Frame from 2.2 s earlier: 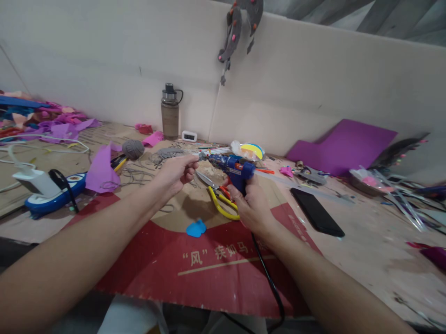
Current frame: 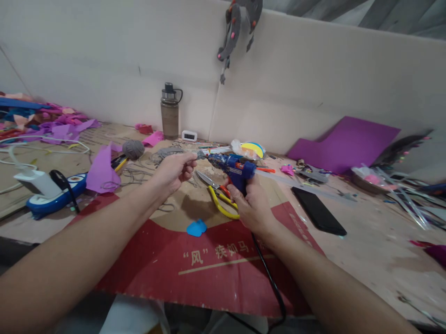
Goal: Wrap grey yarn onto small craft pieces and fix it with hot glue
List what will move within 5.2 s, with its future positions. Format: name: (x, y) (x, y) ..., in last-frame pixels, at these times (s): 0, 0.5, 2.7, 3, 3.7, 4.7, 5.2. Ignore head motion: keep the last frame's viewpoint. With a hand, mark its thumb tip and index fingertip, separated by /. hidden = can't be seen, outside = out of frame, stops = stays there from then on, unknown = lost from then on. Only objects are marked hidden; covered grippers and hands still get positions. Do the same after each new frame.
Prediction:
blue hot glue gun: (237, 168) (237, 168) (242, 173) (246, 183) hidden (251, 183) (251, 183)
small blue craft piece: (200, 155) (200, 155) (202, 155) (209, 160) (222, 177) (224, 177) (216, 163)
left hand: (197, 157)/(194, 160) (197, 156)/(194, 160) (198, 157)/(196, 160) (204, 161)/(202, 164) (219, 172)/(216, 181) (224, 178)/(220, 175) (215, 164)/(210, 161)
right hand: (229, 183)/(230, 178) (229, 184)/(229, 177) (239, 179)/(239, 182) (252, 174)/(255, 177) (228, 177)/(227, 180) (226, 178)/(226, 184) (228, 180)/(228, 176)

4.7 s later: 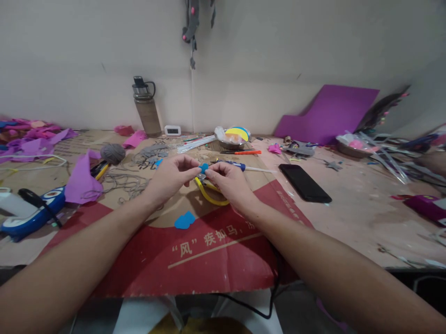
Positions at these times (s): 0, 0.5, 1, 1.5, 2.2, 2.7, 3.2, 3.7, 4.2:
small blue craft piece: (204, 168) (194, 156) (174, 145) (169, 143) (171, 143) (188, 168) (190, 163) (190, 159) (185, 167)
strand of grey yarn: hidden hidden (178, 176) (178, 176) (181, 177) (193, 172) (193, 173) (190, 170) (196, 163)
left hand: (203, 170)/(200, 167) (192, 157)/(188, 155) (174, 147)/(169, 146) (169, 145)/(166, 144) (170, 144)/(168, 144) (188, 167)/(187, 168) (187, 162)/(187, 164) (187, 160)/(190, 160) (184, 167)/(181, 165)
right hand: (205, 169)/(208, 175) (208, 171)/(209, 167) (210, 190)/(210, 185) (211, 189)/(213, 190) (192, 175)/(189, 177) (200, 160)/(201, 164) (197, 156)/(200, 163) (190, 159)/(191, 155) (207, 150)/(211, 151)

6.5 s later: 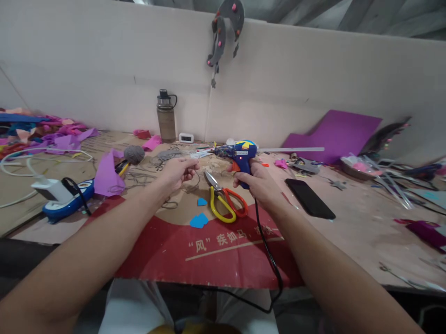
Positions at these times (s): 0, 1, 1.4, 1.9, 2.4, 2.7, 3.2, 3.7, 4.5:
blue hot glue gun: (239, 157) (235, 161) (236, 159) (237, 159) (240, 159) (245, 170) (249, 178) stops
strand of grey yarn: (197, 176) (198, 177) (198, 177) (198, 178) (197, 177) (201, 178) (214, 171) (216, 174) (220, 176)
left hand: (198, 160)/(197, 164) (201, 162)/(199, 165) (201, 162)/(199, 165) (202, 162)/(199, 165) (202, 162)/(199, 166) (209, 164)/(205, 170) (217, 170)/(213, 176) (220, 173)/(216, 179) (223, 179)/(217, 184)
right hand: (236, 173)/(233, 167) (230, 175)/(229, 168) (231, 175)/(229, 167) (231, 175)/(229, 168) (236, 174)/(236, 172) (243, 177)/(247, 180) (221, 172)/(219, 163) (221, 172)/(221, 174) (226, 164)/(232, 184)

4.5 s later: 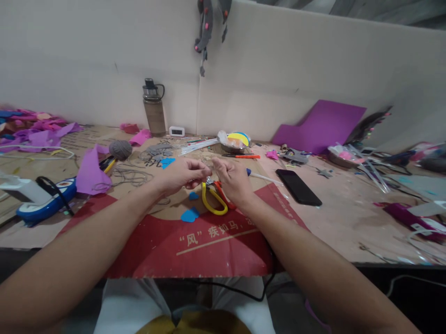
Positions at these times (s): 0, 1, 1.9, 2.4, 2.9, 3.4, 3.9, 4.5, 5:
scissors with yellow and red handles: (213, 193) (213, 193) (211, 188) (211, 166) (210, 176) (210, 176) (211, 175) (214, 179) (216, 189)
strand of grey yarn: (210, 170) (210, 168) (189, 169) (183, 165) (184, 164) (184, 163) (184, 163) (185, 160) (203, 159)
left hand: (212, 172)/(207, 178) (213, 176)/(208, 180) (200, 154)/(195, 158) (190, 152)/(186, 151) (188, 150)/(186, 150) (189, 152)/(184, 151) (190, 149)/(186, 151) (192, 148)/(190, 149) (205, 155)/(203, 163)
right hand: (215, 156)/(222, 177) (211, 159)/(221, 174) (216, 198)/(215, 191) (213, 182)/(208, 155) (204, 182)/(207, 170) (204, 180)/(205, 171) (207, 178)/(207, 172) (213, 179)/(213, 174) (210, 166)/(206, 162)

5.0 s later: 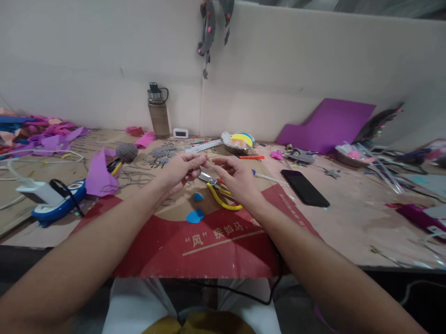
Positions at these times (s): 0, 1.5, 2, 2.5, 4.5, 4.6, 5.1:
small blue craft piece: (198, 197) hidden (201, 165) (205, 165) (199, 161) (200, 164) (204, 169)
strand of grey yarn: (207, 161) (239, 149) (210, 162) (209, 167) (209, 167) (208, 170) (211, 169)
left hand: (209, 156)/(208, 164) (204, 194)/(202, 188) (204, 163)/(203, 161) (209, 167)/(206, 166) (200, 161)/(197, 162) (202, 163)/(199, 164) (207, 168)/(203, 168)
right hand: (214, 167)/(211, 163) (245, 134)/(249, 135) (214, 160)/(212, 160) (211, 165)/(208, 165) (218, 168)/(220, 176) (213, 174)/(213, 178) (217, 169)/(216, 170)

